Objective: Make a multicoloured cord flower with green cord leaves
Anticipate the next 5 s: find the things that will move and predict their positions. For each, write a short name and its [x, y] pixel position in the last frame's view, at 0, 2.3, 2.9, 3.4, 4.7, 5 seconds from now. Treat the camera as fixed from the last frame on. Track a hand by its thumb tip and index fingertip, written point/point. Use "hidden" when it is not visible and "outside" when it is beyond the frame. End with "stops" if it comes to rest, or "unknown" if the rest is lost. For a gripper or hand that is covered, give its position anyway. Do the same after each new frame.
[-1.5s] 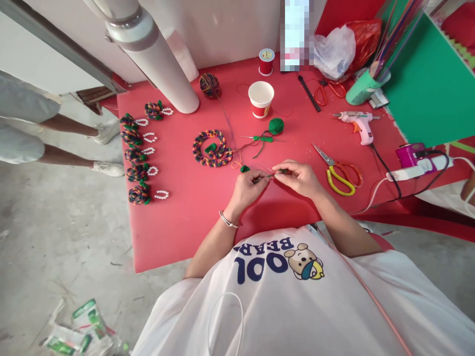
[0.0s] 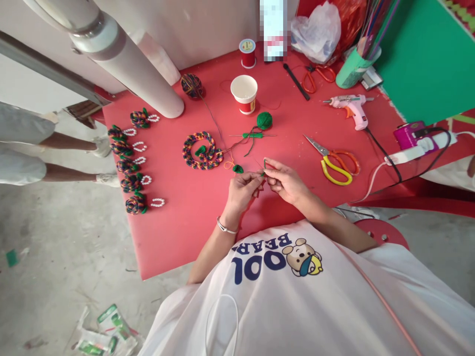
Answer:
large metal needle: [259, 166] [255, 161] [253, 174] [254, 167] [257, 165] [259, 163]
short green cord scrap: [264, 168] [264, 173] [264, 178] [264, 181] [262, 176] [261, 175]
right hand: [265, 171]/[263, 162] [256, 173]/[259, 164] [258, 175]/[257, 170] stops

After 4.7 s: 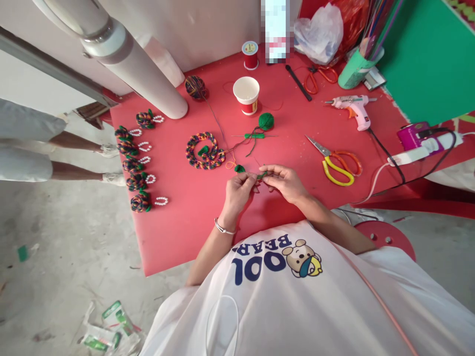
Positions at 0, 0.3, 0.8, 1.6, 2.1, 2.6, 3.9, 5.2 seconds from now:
right hand: [261, 178]/[259, 170] [258, 176]/[259, 170] [258, 177]/[258, 171] [265, 170]/[264, 163] [268, 166]/[270, 163] [269, 164]/[266, 158] [261, 173]/[255, 171] [267, 178]/[256, 168]

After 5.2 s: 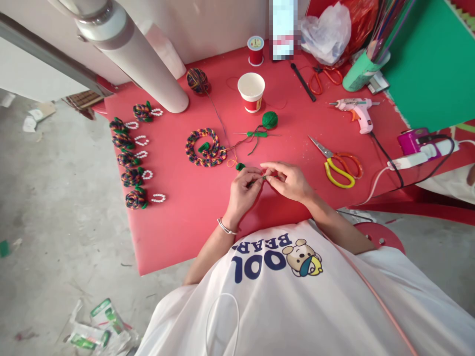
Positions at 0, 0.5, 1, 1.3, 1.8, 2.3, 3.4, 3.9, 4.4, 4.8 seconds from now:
short green cord scrap: [264, 177] [263, 176] [266, 177] [268, 168] [264, 168] [265, 167] hidden hidden [265, 187] [261, 186]
right hand: [269, 178]/[258, 167] [263, 177]/[258, 170] [270, 182]/[270, 185] [263, 182]/[261, 174] [261, 173]/[266, 162] [261, 173]/[264, 163] [263, 172]/[269, 153] [262, 172]/[266, 154] [271, 180]/[270, 186] [261, 175]/[258, 178]

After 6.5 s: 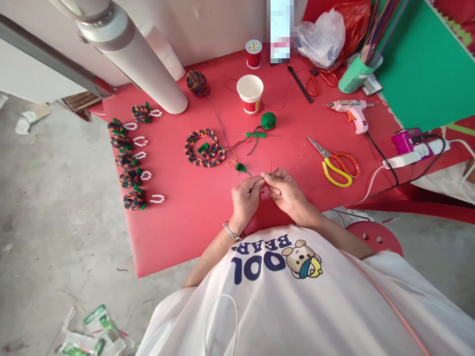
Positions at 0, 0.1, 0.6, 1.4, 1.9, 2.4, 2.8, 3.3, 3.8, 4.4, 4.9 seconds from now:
large metal needle: [271, 168] [272, 168] [271, 169] [264, 185] [262, 187] [259, 189] [257, 193] [260, 184] [266, 189] [268, 196] [265, 195]
short green cord scrap: [275, 172] [276, 172] [273, 171] [267, 170] [267, 174] [266, 176] [265, 176] [267, 177] [270, 178] [268, 182] [264, 181]
left hand: [262, 179]/[266, 183] [262, 181]/[266, 180] [265, 183]/[269, 180] [263, 180]/[265, 184] [263, 181]/[266, 180] [259, 177]/[261, 179] [259, 177]/[261, 180] [262, 177]/[258, 182] [269, 184]/[262, 184] stops
right hand: [265, 176]/[277, 179] [265, 175]/[277, 178] [265, 174]/[276, 177] [264, 176]/[277, 177] [265, 175]/[276, 177] [270, 180]/[276, 181] [269, 172]/[272, 177] [274, 170]/[274, 176] [272, 168]/[275, 171] [276, 163]/[281, 166] [267, 181]/[263, 183]

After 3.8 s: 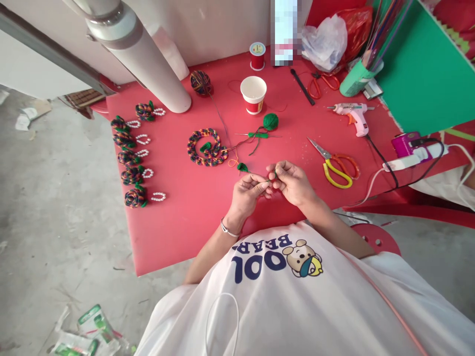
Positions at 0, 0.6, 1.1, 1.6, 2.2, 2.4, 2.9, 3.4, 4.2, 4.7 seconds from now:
short green cord scrap: [272, 177] [270, 181] [266, 181] [267, 185] [264, 180] [265, 181] [266, 181] [265, 180] [271, 172] [298, 148]
left hand: [271, 183]/[264, 183] [271, 186]/[262, 178] [269, 183]/[260, 177] [272, 187]/[263, 179] [268, 184]/[260, 175] [268, 184]/[260, 175] [267, 184]/[259, 174] [268, 183]/[258, 174] [265, 183]/[259, 179] [266, 181]/[257, 180]
right hand: [274, 167]/[277, 171] [279, 163]/[283, 166] [269, 181]/[264, 182] [272, 180]/[272, 187] [270, 180]/[267, 184] [270, 180]/[268, 185] [271, 182]/[270, 185] [271, 180]/[271, 185] [279, 169]/[278, 173] [266, 178]/[265, 173]

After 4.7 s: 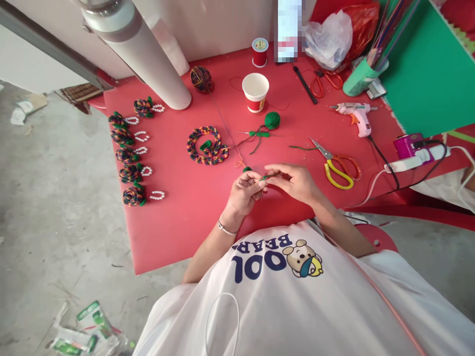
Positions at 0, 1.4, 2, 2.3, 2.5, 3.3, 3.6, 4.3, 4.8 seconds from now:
large metal needle: [263, 189] [268, 183] [266, 184] [269, 182] [268, 184] [268, 192] [266, 200] [304, 150] [298, 148]
left hand: [268, 181]/[259, 180] [276, 186]/[268, 184] [270, 178]/[265, 184] [271, 179]/[266, 184] [267, 177]/[264, 183] [267, 179]/[265, 184] [268, 182]/[263, 186] [253, 173]/[254, 174] [255, 177]/[256, 178]
right hand: [268, 178]/[267, 173] [269, 170]/[270, 175] [268, 174]/[270, 179] [268, 175]/[270, 179] [270, 174]/[273, 180] [270, 174]/[273, 178] [272, 171]/[273, 176] [288, 157]/[283, 160] [293, 159]/[289, 155]

